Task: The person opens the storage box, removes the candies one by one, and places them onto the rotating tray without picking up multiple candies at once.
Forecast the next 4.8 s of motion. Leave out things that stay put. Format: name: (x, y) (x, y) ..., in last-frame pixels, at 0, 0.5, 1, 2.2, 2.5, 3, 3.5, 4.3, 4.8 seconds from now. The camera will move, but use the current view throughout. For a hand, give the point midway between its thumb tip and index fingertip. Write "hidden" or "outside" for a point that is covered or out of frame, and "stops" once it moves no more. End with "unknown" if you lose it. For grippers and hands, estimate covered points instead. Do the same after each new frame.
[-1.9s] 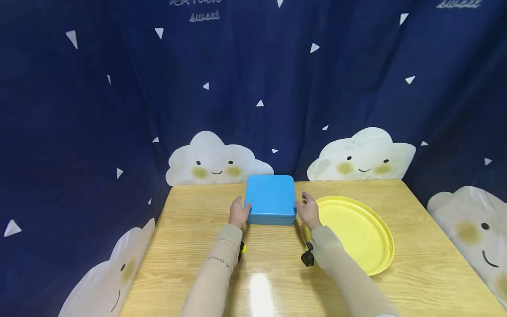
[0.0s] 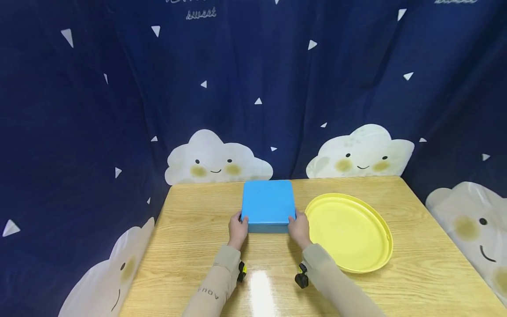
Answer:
blue square box base: (268, 228) (268, 236) (268, 246) (268, 258) (274, 255) stops
blue square lid: (268, 202) (268, 209) (269, 218) (270, 229) stops
left hand: (247, 211) (245, 221) (245, 232) (245, 244) (245, 243) (246, 228) stops
right hand: (295, 213) (295, 220) (297, 230) (300, 242) (300, 240) (298, 226) (296, 218) stops

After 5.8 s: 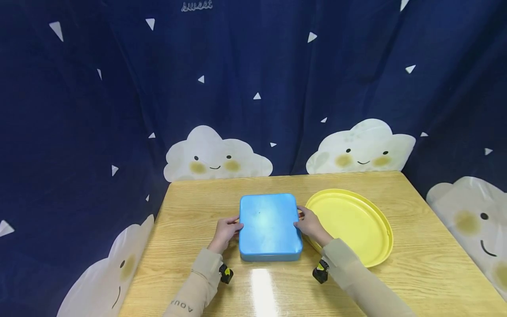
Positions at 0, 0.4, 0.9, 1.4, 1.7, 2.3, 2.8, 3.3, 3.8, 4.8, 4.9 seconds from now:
blue square lid: (269, 225) (267, 225) (248, 228) (227, 230) (219, 230) (206, 233) (201, 235) (201, 240) stops
left hand: (244, 220) (240, 222) (222, 224) (202, 229) (196, 232) (184, 234) (180, 236) (179, 240) (181, 241) (182, 238) (190, 235)
right hand: (298, 215) (295, 214) (278, 218) (256, 221) (248, 222) (231, 227) (221, 232) (220, 237) stops

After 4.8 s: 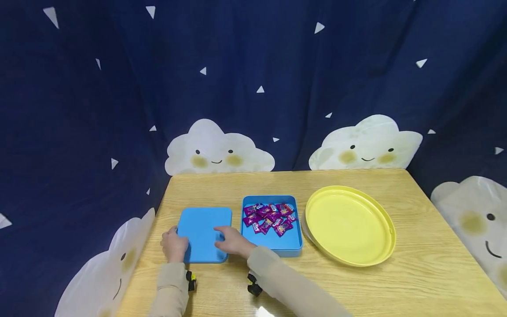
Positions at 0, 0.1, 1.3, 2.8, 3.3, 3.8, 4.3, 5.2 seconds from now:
purple wrapped candy: hidden hidden hidden (262, 208) (260, 204) (273, 190) (314, 185) (343, 200)
left hand: (182, 232) (191, 229) (244, 238) stops
right hand: (217, 234) (219, 233) (261, 209) (264, 209) (262, 204) (274, 192) (314, 186) (346, 202)

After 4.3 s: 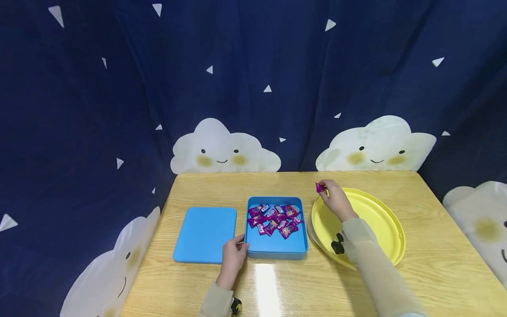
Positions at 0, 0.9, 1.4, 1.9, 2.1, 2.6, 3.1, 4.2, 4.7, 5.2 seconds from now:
purple wrapped candy: (321, 188) (351, 203) (350, 206) (351, 208) (351, 206) (357, 210) stops
right hand: (321, 188) (354, 205) (354, 208) (356, 208) (355, 206) (331, 189) (300, 190) (276, 217) stops

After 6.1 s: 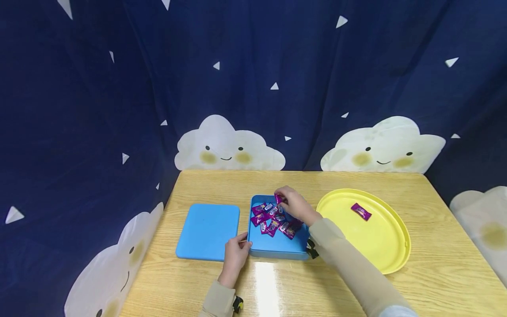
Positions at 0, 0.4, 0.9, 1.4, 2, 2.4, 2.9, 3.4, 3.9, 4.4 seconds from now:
purple wrapped candy: (280, 199) (304, 189) (332, 196) (342, 206) (341, 209) (341, 209) (344, 210) stops
right hand: (279, 198) (304, 189) (334, 195) (342, 207) (342, 210) (343, 210) (339, 200) (312, 190) (289, 197) (275, 208)

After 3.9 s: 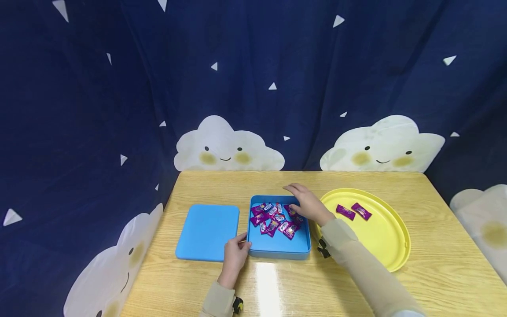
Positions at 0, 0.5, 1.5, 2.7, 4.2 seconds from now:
purple wrapped candy: hidden hidden (271, 225) (267, 218) (369, 209)
right hand: (288, 197) (274, 208) (273, 227) (268, 223) (370, 211)

